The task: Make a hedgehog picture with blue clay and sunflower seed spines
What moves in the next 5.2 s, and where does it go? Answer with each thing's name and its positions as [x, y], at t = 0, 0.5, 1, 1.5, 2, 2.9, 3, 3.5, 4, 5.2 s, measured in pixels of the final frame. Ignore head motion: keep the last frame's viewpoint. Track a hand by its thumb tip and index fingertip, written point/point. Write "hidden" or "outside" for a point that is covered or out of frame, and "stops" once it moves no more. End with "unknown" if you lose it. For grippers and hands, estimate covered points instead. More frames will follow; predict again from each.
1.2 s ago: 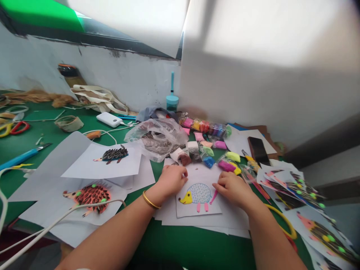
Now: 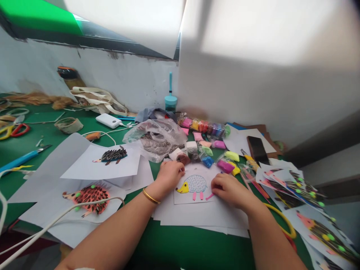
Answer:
paper card with yellow-headed hedgehog: [193, 187] [194, 194] stops
blue clay packet: [208, 161] [208, 161] [208, 160] [206, 167] [201, 173] [195, 171] [195, 170] [196, 170] [197, 169] [202, 177]
pink clay tool: [210, 197] [218, 202] [216, 204] stops
left hand: [183, 173]/[183, 172] [187, 175]/[188, 176] [187, 175]/[187, 174] [193, 169]/[194, 169] [195, 172]/[189, 176] [201, 181]/[195, 183] [200, 180]/[194, 183] [196, 177]/[194, 181] [197, 176]/[192, 181] [197, 173]/[188, 173]
right hand: [214, 189]/[214, 192] [209, 185]/[218, 194] [207, 166]/[211, 159] [209, 170]/[206, 164] [199, 177]/[198, 166] [193, 185]/[199, 186] [195, 183]/[197, 185] [198, 179]/[198, 185] [199, 178]/[198, 186] [197, 177]/[195, 176]

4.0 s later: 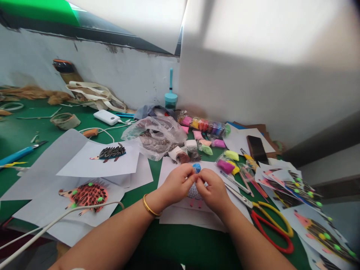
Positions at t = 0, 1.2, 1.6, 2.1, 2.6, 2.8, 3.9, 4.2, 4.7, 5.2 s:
blue clay packet: [197, 168] [202, 176] [198, 171] [199, 168] [203, 167] [201, 169] [198, 168] [196, 171] stops
left hand: [196, 174]/[192, 180] [196, 172]/[188, 172] [190, 166]/[188, 167] [193, 168]/[195, 162] [191, 164]/[195, 161] [192, 167]/[192, 166] [188, 162]/[189, 160] [191, 165]/[190, 166] [187, 161]/[186, 161] [187, 161]/[188, 161]
right hand: [198, 177]/[198, 185] [196, 176]/[194, 175] [197, 178]/[198, 162] [195, 182]/[201, 157] [201, 173]/[202, 161] [199, 176]/[202, 159] [203, 173]/[204, 175] [201, 175]/[200, 174] [199, 176]/[200, 159] [202, 174]/[198, 162]

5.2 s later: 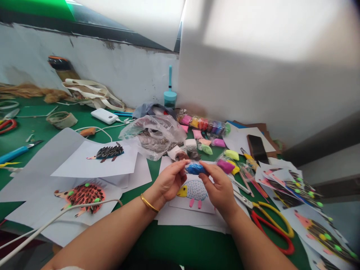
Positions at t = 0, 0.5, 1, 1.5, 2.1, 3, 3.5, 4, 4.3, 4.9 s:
blue clay packet: [195, 169] [201, 167] [196, 172] [197, 175] [199, 175] [200, 173] [198, 175] [197, 175] [199, 178] [199, 177]
left hand: [186, 161]/[187, 161] [189, 162]/[184, 164] [189, 166]/[190, 170] [193, 169]/[194, 168] [188, 167]/[190, 170] [187, 165]/[192, 164] [193, 169]/[191, 172] [192, 167]/[195, 164] [196, 175]/[202, 172] [193, 171]/[197, 170]
right hand: [202, 174]/[198, 162] [208, 171]/[207, 163] [204, 172]/[204, 169] [205, 170]/[204, 167] [202, 173]/[198, 160] [200, 176]/[200, 165] [197, 178]/[195, 171] [196, 178]/[194, 171] [197, 177]/[192, 173] [196, 179]/[199, 162]

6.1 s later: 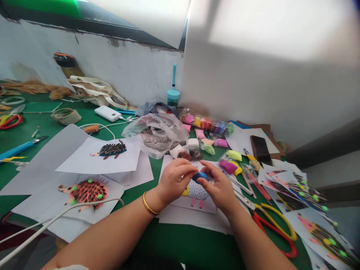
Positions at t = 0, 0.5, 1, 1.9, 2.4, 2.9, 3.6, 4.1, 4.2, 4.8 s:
blue clay packet: [200, 177] [199, 176] [197, 174] [198, 174] [201, 178] [196, 175] [200, 174] [205, 171] [204, 172] [207, 169]
left hand: [195, 172]/[199, 171] [192, 164]/[194, 166] [192, 165]/[195, 166] [199, 174]/[200, 167] [195, 170]/[194, 175] [190, 161]/[195, 172] [198, 172]/[204, 170] [199, 175]/[202, 168] [199, 174]/[200, 169] [193, 164]/[194, 162]
right hand: [198, 178]/[200, 163] [198, 178]/[200, 163] [205, 173]/[200, 168] [209, 169]/[202, 169] [195, 180]/[195, 174] [200, 179]/[202, 169] [203, 175]/[206, 169] [201, 175]/[201, 162] [202, 175]/[200, 164] [203, 172]/[204, 162]

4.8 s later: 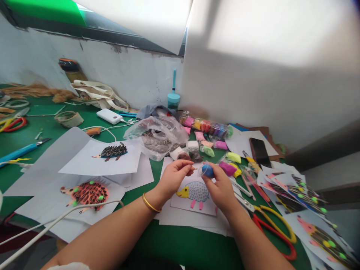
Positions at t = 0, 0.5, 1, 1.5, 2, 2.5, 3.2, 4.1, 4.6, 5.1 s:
blue clay packet: [206, 171] [206, 172] [203, 172] [199, 175] [201, 175] [198, 167] [198, 167] [202, 168] stops
left hand: [193, 166]/[194, 164] [184, 161]/[182, 152] [194, 170]/[190, 169] [189, 170]/[194, 168] [195, 177]/[198, 175] [193, 169]/[194, 167] [194, 167]/[192, 166] [196, 170]/[194, 167] stops
right hand: [203, 174]/[203, 164] [201, 176]/[203, 162] [197, 177]/[199, 165] [195, 179]/[195, 168] [197, 179]/[197, 173] [204, 174]/[203, 162] [207, 171]/[207, 166] [213, 165]/[210, 167] [240, 150]/[248, 140] [249, 152]/[263, 146]

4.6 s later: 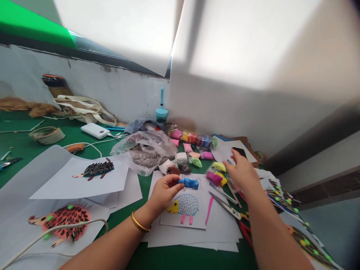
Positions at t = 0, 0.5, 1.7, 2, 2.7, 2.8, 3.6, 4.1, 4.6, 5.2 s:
left hand: [186, 185]/[183, 180] [185, 185]/[183, 181] [185, 185]/[183, 181] [183, 183]/[181, 179] [186, 191]/[185, 184] [186, 192]/[186, 186] [187, 191]/[187, 185] [182, 183]/[181, 181] [189, 189]/[190, 188] [187, 190]/[187, 188]
right hand: [224, 161]/[230, 151] [233, 162]/[244, 155] [228, 155]/[239, 149] [198, 170]/[195, 163] [192, 188]/[187, 184] [191, 188]/[185, 185] [196, 181]/[195, 185] [198, 181]/[195, 182] [193, 186]/[187, 182] [195, 185]/[190, 181]

